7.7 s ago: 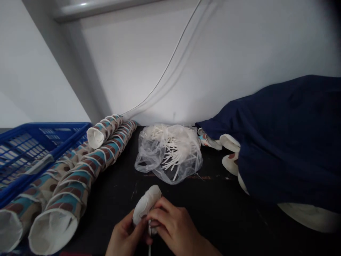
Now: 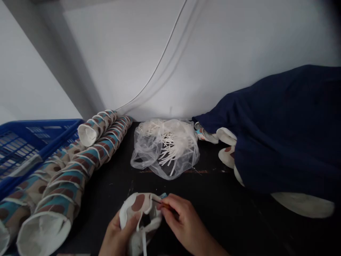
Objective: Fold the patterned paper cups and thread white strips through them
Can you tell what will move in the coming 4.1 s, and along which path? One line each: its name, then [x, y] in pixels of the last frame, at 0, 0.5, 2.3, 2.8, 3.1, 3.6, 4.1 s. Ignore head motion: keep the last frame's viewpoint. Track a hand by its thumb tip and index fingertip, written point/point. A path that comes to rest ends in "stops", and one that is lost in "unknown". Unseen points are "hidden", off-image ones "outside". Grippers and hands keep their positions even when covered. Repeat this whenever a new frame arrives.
patterned cup-shaped shoe upper: [140, 217] [146, 222] [141, 218] [145, 213] [147, 214] [146, 216] [145, 217]
white lace strip: [144, 240] [153, 245] [144, 232] [140, 236] [147, 228] [151, 229] [150, 233]
thin dark threading needle: [161, 203] [162, 212] [150, 231] [158, 226] [161, 221] [155, 229] [151, 232]
left hand: [140, 208]/[140, 199] [150, 216]/[148, 205] [139, 227]/[140, 216] [146, 223]/[145, 221] [148, 225]/[148, 212] [149, 222]/[149, 214] [148, 222]/[144, 212]
right hand: [165, 211]/[162, 219] [156, 218]/[161, 230] [146, 250]/[140, 244] [147, 247]/[152, 252] [152, 238]/[157, 247] [158, 241]/[164, 243] [157, 243]/[160, 246]

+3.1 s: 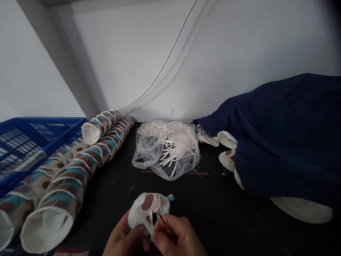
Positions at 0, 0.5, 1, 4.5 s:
white lace strip: [149, 226] [152, 228] [151, 231] [148, 197]
thin dark threading needle: [163, 220] [156, 227] [152, 230] [154, 184]
right hand: [153, 235]/[158, 244] [159, 239]/[164, 242] [158, 242]/[160, 244] [158, 185]/[153, 185]

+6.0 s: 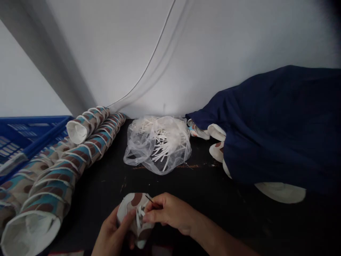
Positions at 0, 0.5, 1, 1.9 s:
patterned cup-shaped shoe upper: [136, 215] [136, 221] [134, 203] [138, 206]
white lace strip: [139, 216] [142, 210] [142, 202] [144, 208]
thin dark threading needle: [152, 201] [159, 204] [160, 204] [160, 212]
left hand: [138, 208]/[138, 206] [131, 203]/[138, 199] unknown
right hand: [140, 220]/[144, 220] [146, 217]/[149, 216] [144, 211]/[145, 213] [145, 208]/[147, 216]

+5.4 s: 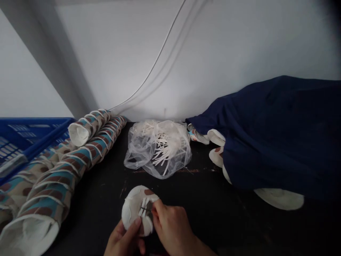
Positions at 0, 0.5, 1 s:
patterned cup-shaped shoe upper: [139, 210] [142, 211] [146, 212]
thin dark threading needle: [148, 210] [182, 192] hidden
right hand: [157, 212]/[153, 212] [167, 198]/[161, 202] [149, 240]/[145, 238]

